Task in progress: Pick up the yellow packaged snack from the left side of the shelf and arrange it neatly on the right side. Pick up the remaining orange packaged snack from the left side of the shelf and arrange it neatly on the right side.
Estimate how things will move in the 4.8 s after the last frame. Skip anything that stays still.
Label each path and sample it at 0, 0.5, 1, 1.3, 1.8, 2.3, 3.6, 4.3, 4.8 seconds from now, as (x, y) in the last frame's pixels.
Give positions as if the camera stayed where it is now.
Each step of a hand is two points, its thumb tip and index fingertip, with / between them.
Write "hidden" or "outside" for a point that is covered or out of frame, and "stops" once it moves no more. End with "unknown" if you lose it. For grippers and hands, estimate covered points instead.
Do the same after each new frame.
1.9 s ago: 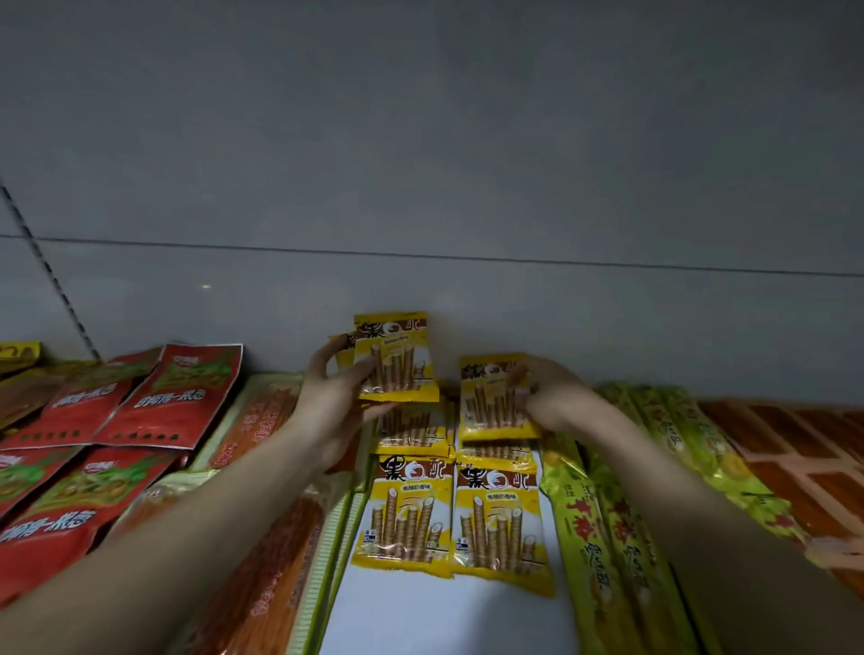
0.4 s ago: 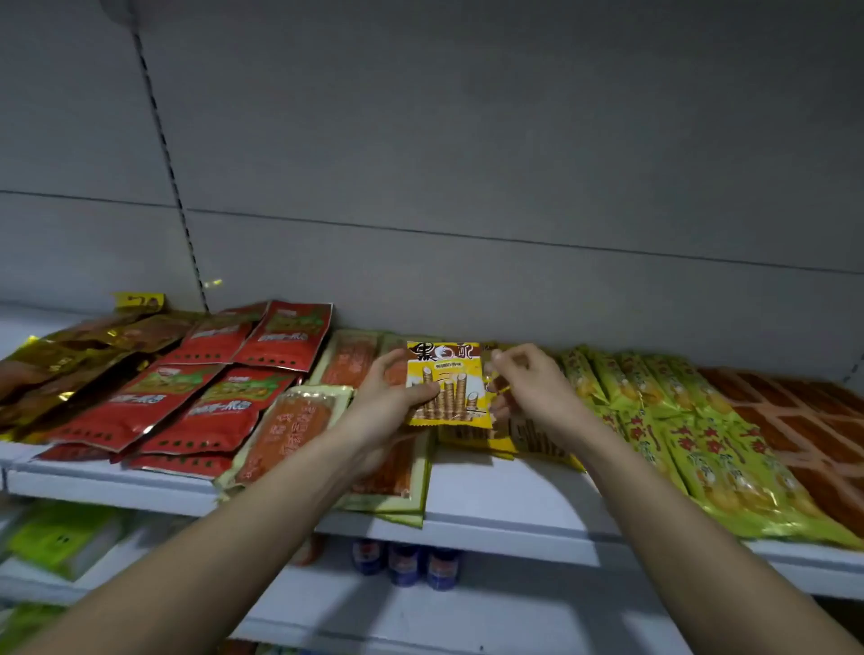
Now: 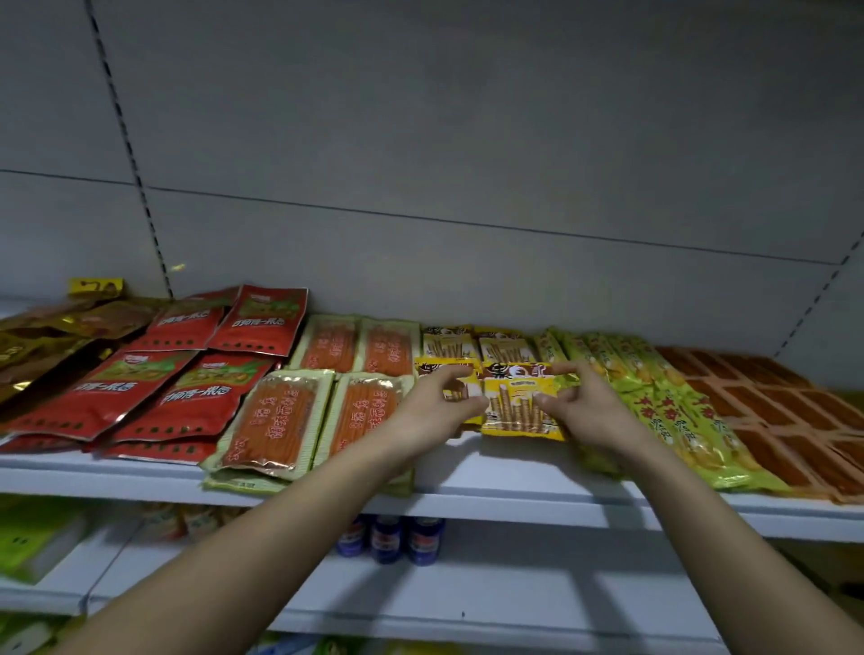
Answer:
left hand: (485, 398)/(472, 368) (468, 417)/(470, 380) (393, 401)/(381, 384) (163, 449)/(152, 443) outside outside outside outside outside
right hand: (534, 397)/(547, 374) (532, 393)/(540, 377) (406, 365)/(410, 368) (205, 421)/(235, 433) outside outside outside outside outside

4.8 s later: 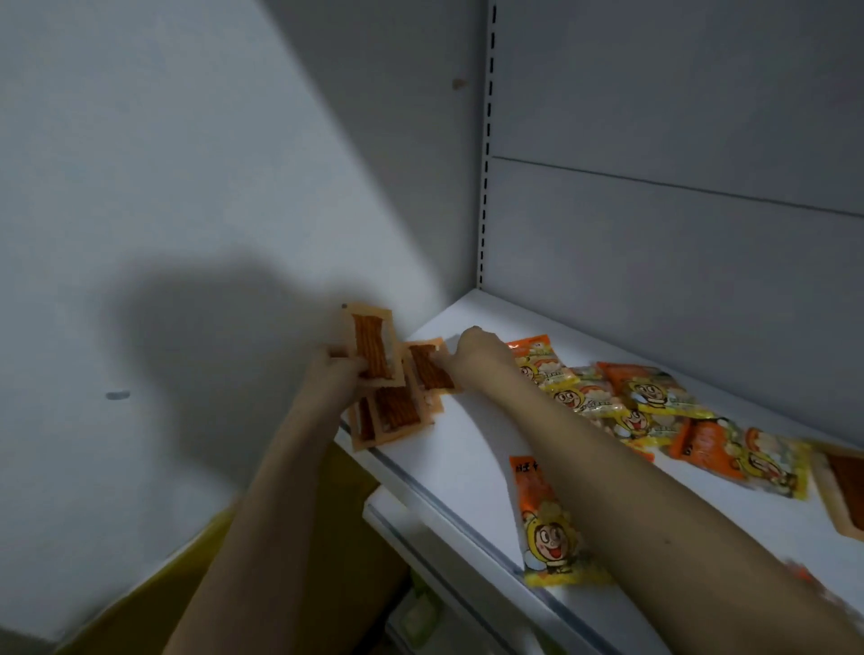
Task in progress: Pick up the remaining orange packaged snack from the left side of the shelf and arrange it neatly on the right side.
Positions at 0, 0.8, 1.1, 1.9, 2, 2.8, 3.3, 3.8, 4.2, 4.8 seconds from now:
stack of orange spicy strip packets: (375, 354) (350, 386) (380, 394) (330, 408) (327, 410) (325, 396) (334, 414) (351, 398) (355, 399) (345, 389)
left hand: (360, 364)/(359, 358) (318, 416)/(340, 383) (345, 421)/(366, 390) (307, 444)/(268, 384) (298, 437)/(282, 393) (313, 414)/(317, 392) (306, 441)/(301, 410) (334, 414)/(340, 399) (345, 430)/(285, 377) (336, 425)/(310, 379)
right hand: (434, 353)/(461, 352) (454, 383)/(461, 386) (459, 378)/(467, 388) (387, 376)/(421, 374) (389, 387)/(434, 370) (355, 396)/(366, 395) (378, 413)/(411, 381) (418, 389)/(419, 387) (417, 371)/(436, 393) (439, 424)/(455, 418)

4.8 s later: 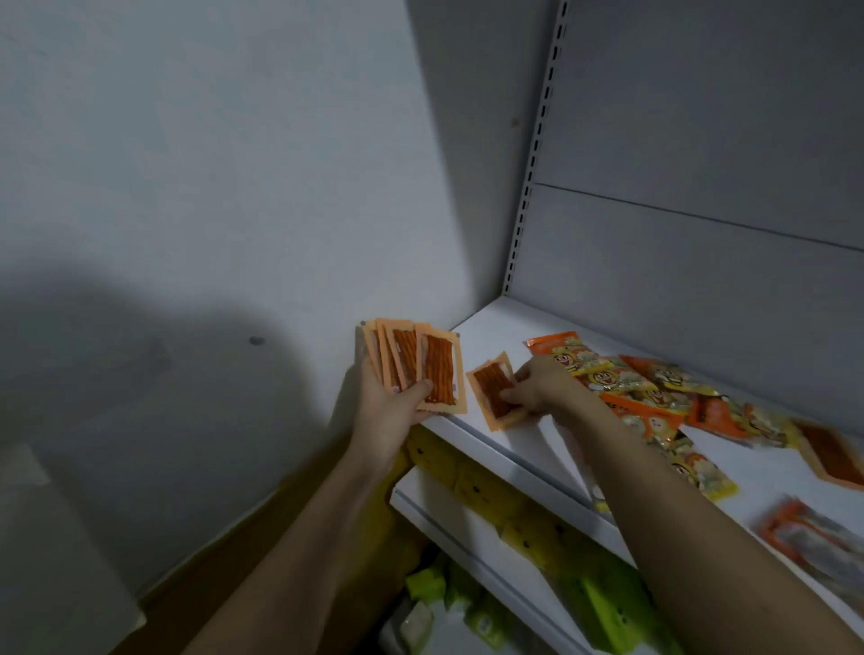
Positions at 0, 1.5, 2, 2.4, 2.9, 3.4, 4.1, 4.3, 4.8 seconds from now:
stack of orange spicy strip packets: (416, 365) (833, 392) outside outside hidden hidden hidden hidden hidden
orange spicy strip packet: (830, 454) outside outside outside hidden hidden hidden hidden hidden
left hand: (430, 384)/(402, 347) (862, 416)/(814, 381) outside outside unknown
right hand: (504, 395)/(514, 392) outside outside outside unknown

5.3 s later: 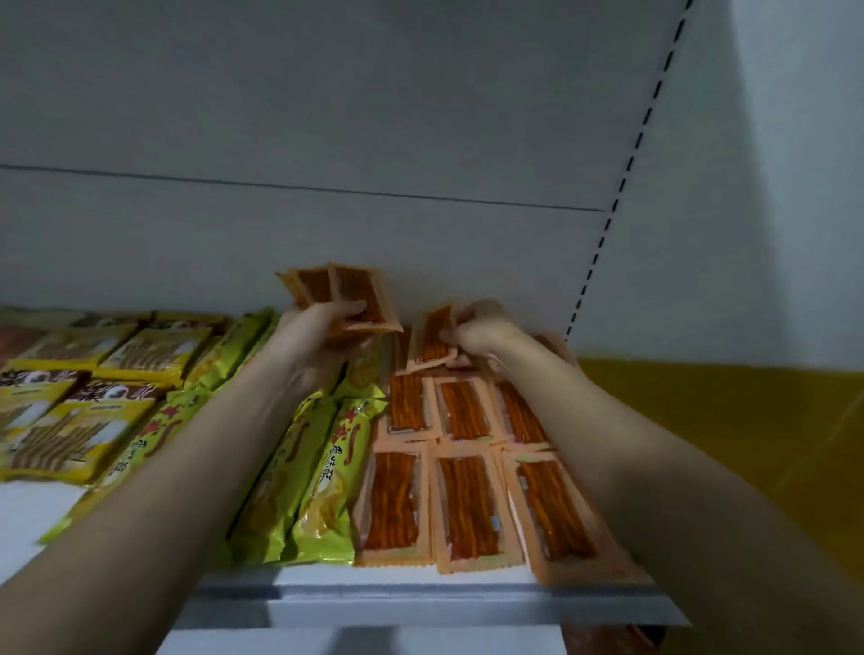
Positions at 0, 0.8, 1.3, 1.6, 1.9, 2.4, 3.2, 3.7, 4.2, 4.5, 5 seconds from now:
stack of orange spicy strip packets: (343, 297) (382, 305) (387, 320) (375, 322) (386, 314) (422, 312) (471, 314) (456, 331) (440, 331) (422, 329) (354, 321)
orange spicy strip packet: (432, 338) (419, 356) stops
orange spicy strip packet: hidden (443, 308) (450, 328) (473, 333) (461, 346) (513, 355) hidden hidden hidden hidden hidden
orange spicy strip packet: hidden hidden hidden (405, 323) (414, 315) (510, 308) (535, 353) (535, 353) (535, 353) hidden hidden
orange spicy strip packet: hidden hidden hidden hidden hidden hidden (487, 314) (555, 337) (551, 348) stops
orange spicy strip packet: hidden hidden hidden hidden hidden hidden hidden (472, 333) (458, 331) (457, 339) (418, 385)
left hand: (364, 307)/(362, 298) (415, 316)/(413, 305) (421, 332)/(415, 317) (392, 327)/(390, 318) (401, 321)/(399, 313) (440, 318)/(449, 312) (499, 322)/(497, 322) (466, 333)/(472, 327) (454, 331)/(447, 326) (444, 328)/(447, 327) (360, 324)/(357, 321)
right hand: (443, 334)/(448, 329) (438, 306)/(460, 284) (453, 325)/(462, 316) (483, 325)/(487, 326) (475, 323)/(481, 318) (503, 303)/(515, 288) (502, 302)/(512, 301) (573, 332)/(577, 322) (544, 311)/(546, 314) (463, 336)/(476, 310) (424, 376)/(429, 349)

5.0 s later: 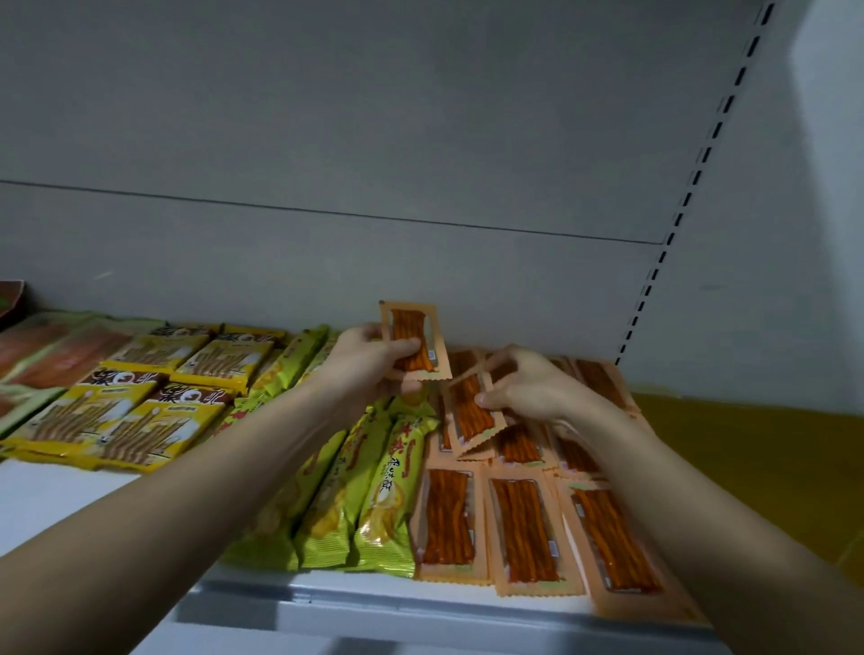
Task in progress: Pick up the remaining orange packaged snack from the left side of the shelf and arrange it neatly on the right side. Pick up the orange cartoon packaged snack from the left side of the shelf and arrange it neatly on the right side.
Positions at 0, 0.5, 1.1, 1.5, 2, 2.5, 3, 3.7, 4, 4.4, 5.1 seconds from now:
stack of orange spicy strip packets: (413, 340) (471, 387) (523, 436) hidden hidden hidden hidden hidden hidden hidden hidden
orange spicy strip packet: (473, 406) (462, 435) (462, 435) hidden hidden hidden hidden hidden hidden hidden hidden
left hand: (420, 344)/(415, 341) (471, 380)/(469, 391) (363, 424)/(364, 413) outside outside unknown
right hand: (477, 398)/(482, 372) (478, 381)/(493, 357) (507, 399)/(510, 386) (10, 550)/(54, 540) outside outside outside outside outside outside outside

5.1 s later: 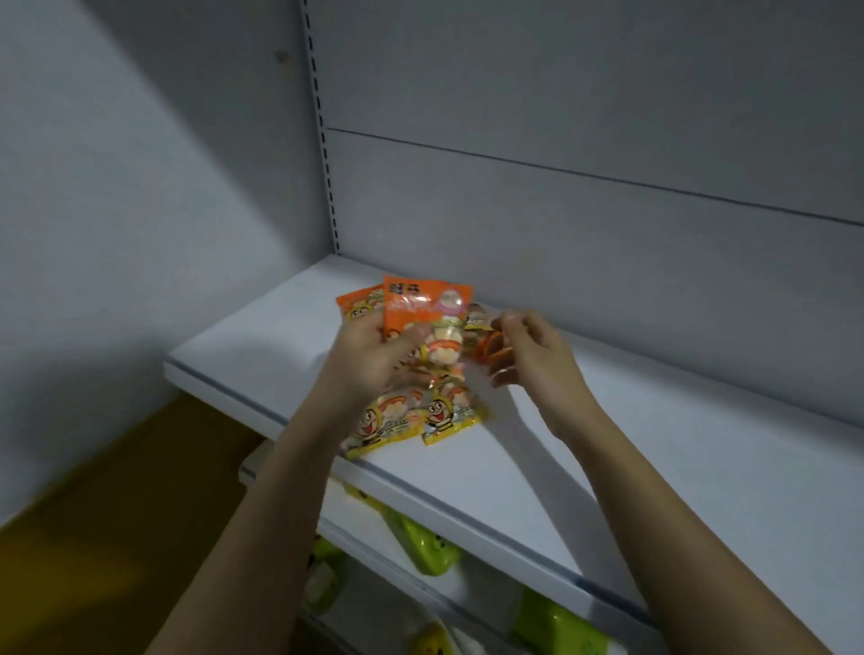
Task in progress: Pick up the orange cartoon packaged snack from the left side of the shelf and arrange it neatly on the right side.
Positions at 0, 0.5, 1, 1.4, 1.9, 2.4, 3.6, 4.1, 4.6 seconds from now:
orange cartoon snack bag: (425, 321) (269, 357) (300, 368) (268, 362) (303, 359) (625, 384) outside outside (843, 416)
orange cartoon snack bag: (385, 419) (381, 388) (349, 372) (308, 351) (348, 358) (656, 383) outside outside outside
orange cartoon snack bag: (421, 379) (421, 379) (421, 379) (394, 389) (439, 334) (700, 419) outside outside outside
left hand: (425, 330)/(429, 325) (270, 354)/(227, 303) (330, 367)/(318, 334) (292, 360)/(305, 354) (337, 352)/(349, 347) (690, 427)/(686, 390) outside outside outside/(840, 368)
right hand: (504, 318)/(490, 334) (402, 370)/(414, 350) (406, 360)/(408, 348) (397, 391)/(429, 361) (459, 346)/(458, 330) (747, 429)/(782, 412) outside outside outside

